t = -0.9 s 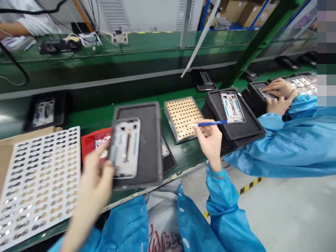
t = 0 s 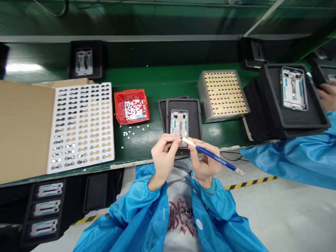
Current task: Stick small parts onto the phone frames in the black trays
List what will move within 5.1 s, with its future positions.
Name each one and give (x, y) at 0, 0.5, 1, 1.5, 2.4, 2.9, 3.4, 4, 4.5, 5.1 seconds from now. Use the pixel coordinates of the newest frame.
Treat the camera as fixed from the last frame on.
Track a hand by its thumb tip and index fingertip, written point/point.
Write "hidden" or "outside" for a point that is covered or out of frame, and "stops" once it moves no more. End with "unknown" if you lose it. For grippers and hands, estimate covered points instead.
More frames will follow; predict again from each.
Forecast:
blue pick-up pen: (213, 155) (203, 134) (193, 133) (192, 142) (162, 119) (62, 133) (102, 103) (195, 100) (189, 100) (202, 115)
left hand: (180, 136)/(180, 139) (167, 136)/(172, 137) (136, 118)/(138, 113) (178, 155)/(187, 147) (185, 152)/(188, 142) (81, 158)/(82, 152) (93, 153)/(99, 146) (179, 126)/(182, 119) (179, 127)/(182, 119) (181, 123)/(183, 112)
right hand: (190, 146)/(194, 145) (189, 136)/(192, 134) (186, 141)/(186, 138) (186, 143)/(184, 143) (139, 140)/(141, 139) (63, 143)/(63, 136) (79, 119)/(105, 116) (183, 106)/(185, 107) (182, 106)/(185, 103) (190, 115)/(187, 116)

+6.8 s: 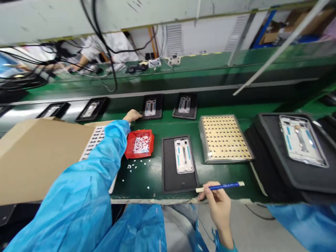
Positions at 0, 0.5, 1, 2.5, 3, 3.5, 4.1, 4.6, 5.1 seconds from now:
blue pick-up pen: (220, 187) (259, 148) (226, 129) (190, 194) (193, 182) (205, 179) (197, 176) (197, 172) (198, 172)
black tray with phone frame: (152, 107) (146, 105) (161, 145) (178, 169) stops
left hand: (144, 112)/(140, 111) (138, 97)/(138, 96) (139, 175)/(135, 155) (167, 196)/(170, 205) (125, 163)/(126, 166) (141, 160)/(146, 154) (179, 190)/(187, 182) stops
right hand: (205, 186)/(202, 189) (228, 147)/(231, 145) (215, 137)/(216, 136) (177, 200)/(174, 189) (176, 185)/(181, 181) (189, 179)/(189, 180) (188, 180)/(188, 178) stops

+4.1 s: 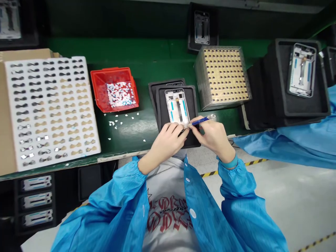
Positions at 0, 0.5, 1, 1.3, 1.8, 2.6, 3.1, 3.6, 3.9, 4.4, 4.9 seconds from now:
blue pick-up pen: (200, 121) (201, 117) (202, 117) (217, 112) (219, 112) (20, 116) (67, 87) (209, 80) (193, 76) (191, 75) (203, 94)
left hand: (182, 136)/(188, 128) (182, 135)/(187, 127) (181, 135)/(185, 128) (182, 137)/(186, 128) (184, 141)/(189, 127) (62, 143)/(59, 135) (70, 125)/(78, 122) (167, 115)/(167, 118) (172, 116)/(174, 118) (173, 115)/(175, 118) (174, 117)/(176, 120)
right hand: (191, 126)/(189, 124) (191, 123)/(189, 123) (191, 124)/(189, 124) (197, 117)/(198, 116) (197, 116)/(200, 116) (35, 125)/(31, 126) (25, 117)/(77, 113) (178, 85)/(187, 91) (179, 86)/(183, 87) (178, 86)/(181, 85) (177, 90)/(175, 86)

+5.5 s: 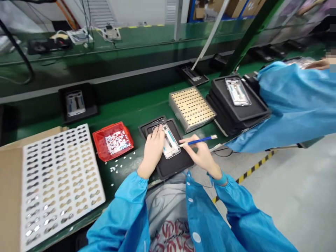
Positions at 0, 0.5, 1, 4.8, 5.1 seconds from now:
blue pick-up pen: (198, 141) (205, 152) (208, 146) (207, 99) (201, 99)
black tray with phone frame: (169, 148) (169, 148) (167, 143) (167, 78) (167, 78)
black tray with phone frame: (78, 102) (78, 102) (78, 102) hidden (166, 144)
left hand: (161, 136)/(165, 129) (146, 160)/(150, 160) (151, 165)/(147, 155) unknown
right hand: (181, 143)/(181, 145) (190, 153)/(190, 157) (190, 146)/(190, 150) (199, 106)/(197, 108) (194, 106)/(196, 111)

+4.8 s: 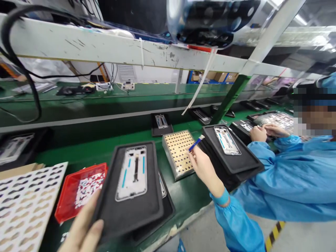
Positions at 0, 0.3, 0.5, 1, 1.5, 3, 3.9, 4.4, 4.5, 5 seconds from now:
blue pick-up pen: (195, 144) (190, 145) (190, 168) (165, 245) (161, 204) (168, 191) (172, 182) (163, 198) (125, 227) outside
right hand: (187, 151)/(186, 153) (183, 151)/(185, 156) (172, 174)/(171, 175) (147, 225)/(131, 228) (139, 214)/(142, 210) (158, 195)/(155, 197) (159, 191)/(157, 193) (139, 211)/(136, 208) (95, 249)/(91, 240) outside

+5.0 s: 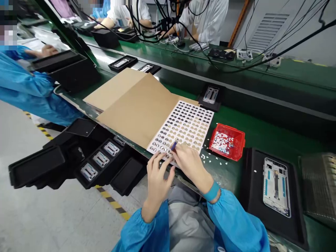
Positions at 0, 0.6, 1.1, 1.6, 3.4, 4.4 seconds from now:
blue pick-up pen: (174, 146) (274, 192) outside (299, 171) hidden outside
left hand: (170, 164)/(173, 158) (238, 186)/(247, 193) (276, 196)/(279, 204) (269, 195)/(272, 202) (234, 137)/(237, 139) (269, 178)/(275, 168)
right hand: (172, 150)/(169, 150) (260, 191)/(250, 186) (308, 177)/(304, 177) (286, 169)/(279, 167) unknown

